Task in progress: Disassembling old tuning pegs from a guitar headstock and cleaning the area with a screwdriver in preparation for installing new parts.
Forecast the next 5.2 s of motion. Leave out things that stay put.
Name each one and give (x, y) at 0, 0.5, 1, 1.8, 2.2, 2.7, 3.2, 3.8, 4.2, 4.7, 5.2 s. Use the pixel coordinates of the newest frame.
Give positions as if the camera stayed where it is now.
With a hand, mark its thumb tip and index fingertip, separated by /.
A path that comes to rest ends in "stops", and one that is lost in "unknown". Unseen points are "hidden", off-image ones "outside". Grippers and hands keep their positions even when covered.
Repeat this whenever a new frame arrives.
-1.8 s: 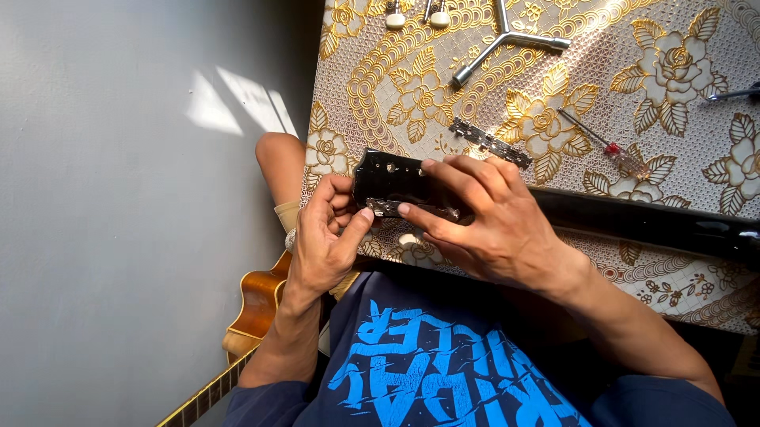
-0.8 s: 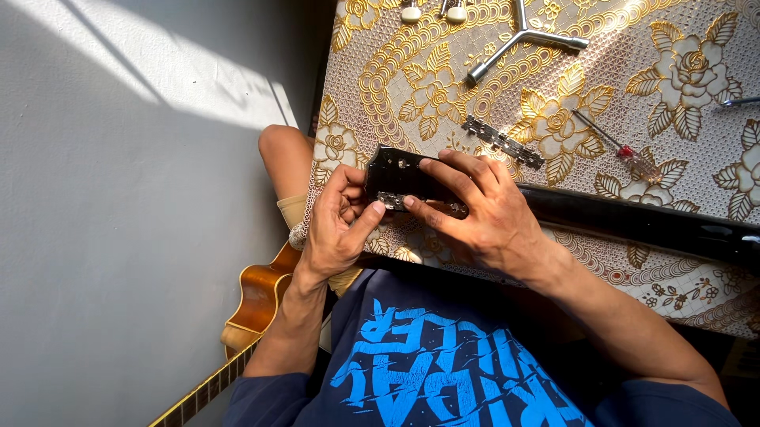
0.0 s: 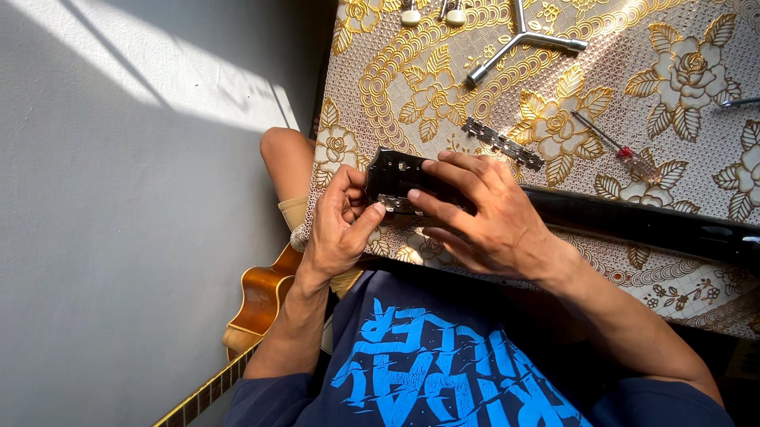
small screwdriver with clear red handle: (619, 149) (600, 146) (555, 179) (385, 229) (390, 228) hidden hidden hidden hidden hidden hidden
right hand: (424, 231)/(412, 195) (596, 158)/(602, 132) (532, 179)/(535, 172) (399, 232)/(391, 227) (404, 230)/(379, 225) (389, 241)/(388, 236) (402, 236)/(410, 232) (408, 224)/(417, 228) (384, 224)/(422, 226) (392, 241)/(419, 237) (390, 237)/(424, 216)

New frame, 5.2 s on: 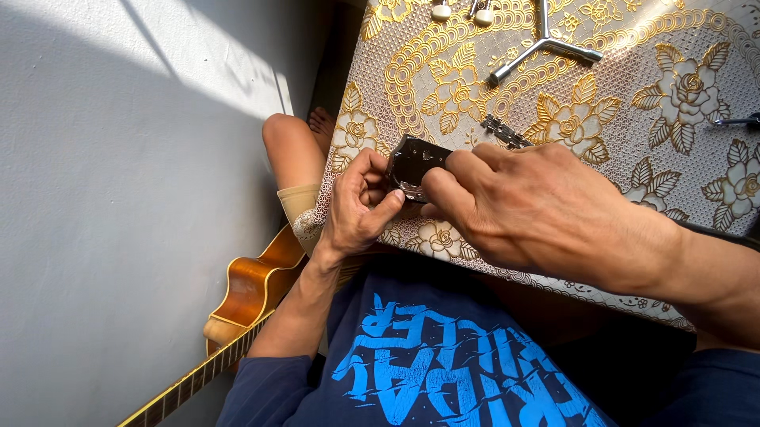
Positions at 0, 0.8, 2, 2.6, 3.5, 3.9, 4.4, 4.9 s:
small screwdriver with clear red handle: hidden hidden (718, 159) (696, 170) (646, 240) (579, 226) (573, 226) (565, 225)
left hand: (401, 193)/(392, 181) (401, 192)/(392, 180) (436, 43)/(431, 45) outside (496, 230)/(503, 234) (492, 213)/(498, 226) stops
right hand: (428, 213)/(464, 195) (424, 219)/(451, 217) (705, 151)/(712, 141) (687, 156)/(697, 149) (609, 243)/(671, 219) (562, 241)/(616, 227) (558, 240)/(609, 230) (587, 253)/(585, 212)

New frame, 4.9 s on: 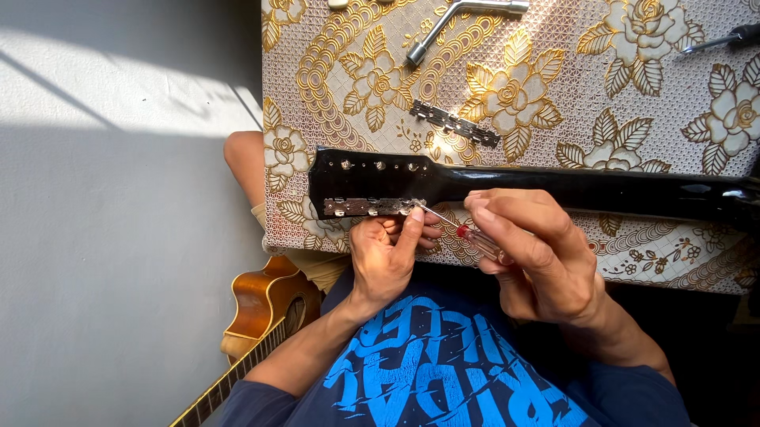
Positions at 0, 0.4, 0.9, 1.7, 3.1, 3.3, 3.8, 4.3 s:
small screwdriver with clear red handle: (465, 232) (461, 236) (461, 232) (453, 226) (460, 220) (467, 222) (447, 226) (448, 217)
right hand: (492, 259)/(482, 216) (461, 267)/(478, 246) (482, 247)/(488, 244) (487, 250)/(482, 237) (495, 239)/(508, 249) (507, 242)/(513, 242) (489, 266)/(464, 233) (505, 235)/(467, 214)

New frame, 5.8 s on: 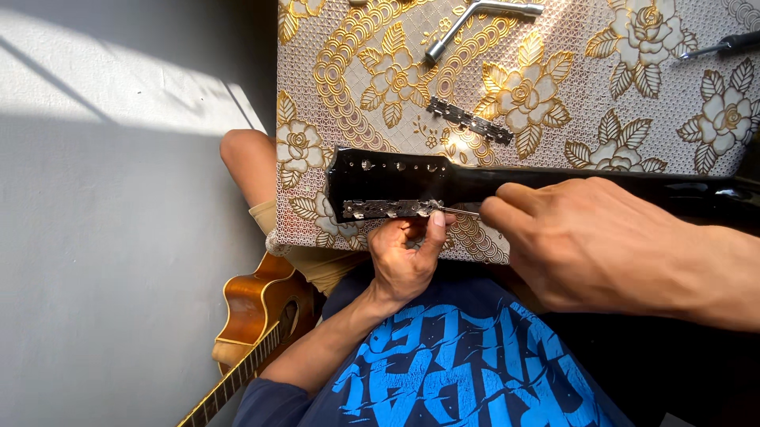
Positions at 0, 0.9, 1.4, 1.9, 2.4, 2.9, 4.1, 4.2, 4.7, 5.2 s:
small screwdriver with clear red handle: (477, 213) (470, 216) (506, 215) (489, 214) (480, 227) (484, 217) (470, 220) (470, 220) (473, 221) (487, 214)
right hand: (498, 259)/(523, 237) (505, 239)/(500, 230) (506, 244)/(505, 192) (509, 222)/(504, 223) (511, 250)/(507, 233) (530, 243)/(535, 236) (499, 248)/(486, 219) (516, 255)/(482, 223) (512, 252)/(506, 233) (499, 223)/(518, 221)

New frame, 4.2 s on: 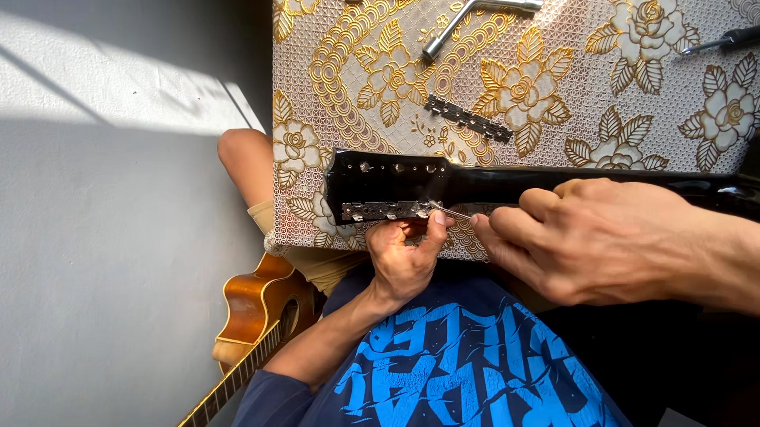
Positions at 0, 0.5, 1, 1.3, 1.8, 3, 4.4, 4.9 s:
small screwdriver with clear red handle: (469, 218) (472, 219) (487, 212) (476, 220) (476, 210) (473, 207) (468, 214) (586, 155)
left hand: (441, 214)/(449, 223) (440, 212)/(447, 221) (441, 212)/(449, 219) (439, 213)/(447, 218) (438, 208)/(450, 215) (440, 206)/(450, 210) (443, 210)/(453, 217) (445, 210)/(456, 209)
right hand: (517, 253)/(481, 221) (512, 251)/(506, 231) (499, 221)/(518, 219) (517, 243)/(494, 217) (535, 238)/(517, 221) (514, 230)/(513, 226) (509, 241)/(513, 240) (586, 159)/(586, 145)

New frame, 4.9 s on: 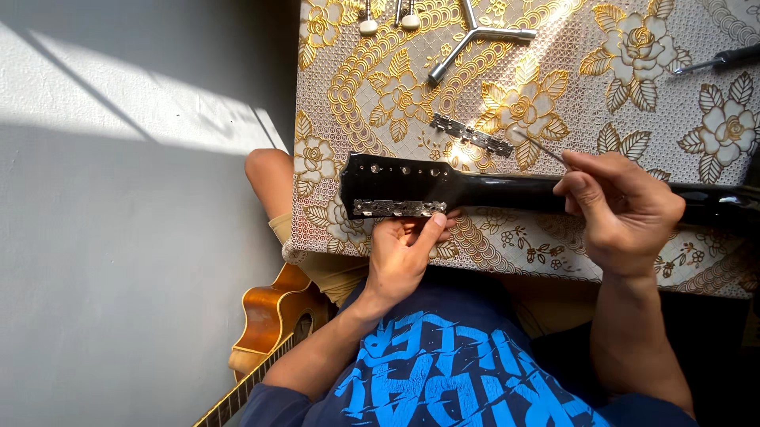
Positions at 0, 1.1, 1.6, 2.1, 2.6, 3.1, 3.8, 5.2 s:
small screwdriver with clear red handle: (570, 165) (586, 156) (574, 158) (572, 155) (575, 153) (581, 160) (521, 256) (474, 259)
tiny metal screw: hidden hidden hidden hidden hidden hidden (380, 260) (399, 253)
left hand: (442, 216)/(454, 217) (331, 87)/(334, 92) outside unknown
right hand: (571, 169)/(570, 155) (585, 158)/(585, 154) (574, 162)/(575, 156) (573, 157)/(572, 155) (575, 157)/(579, 153) (576, 166)/(584, 154) (521, 259)/(543, 253) (470, 269)/(478, 263)

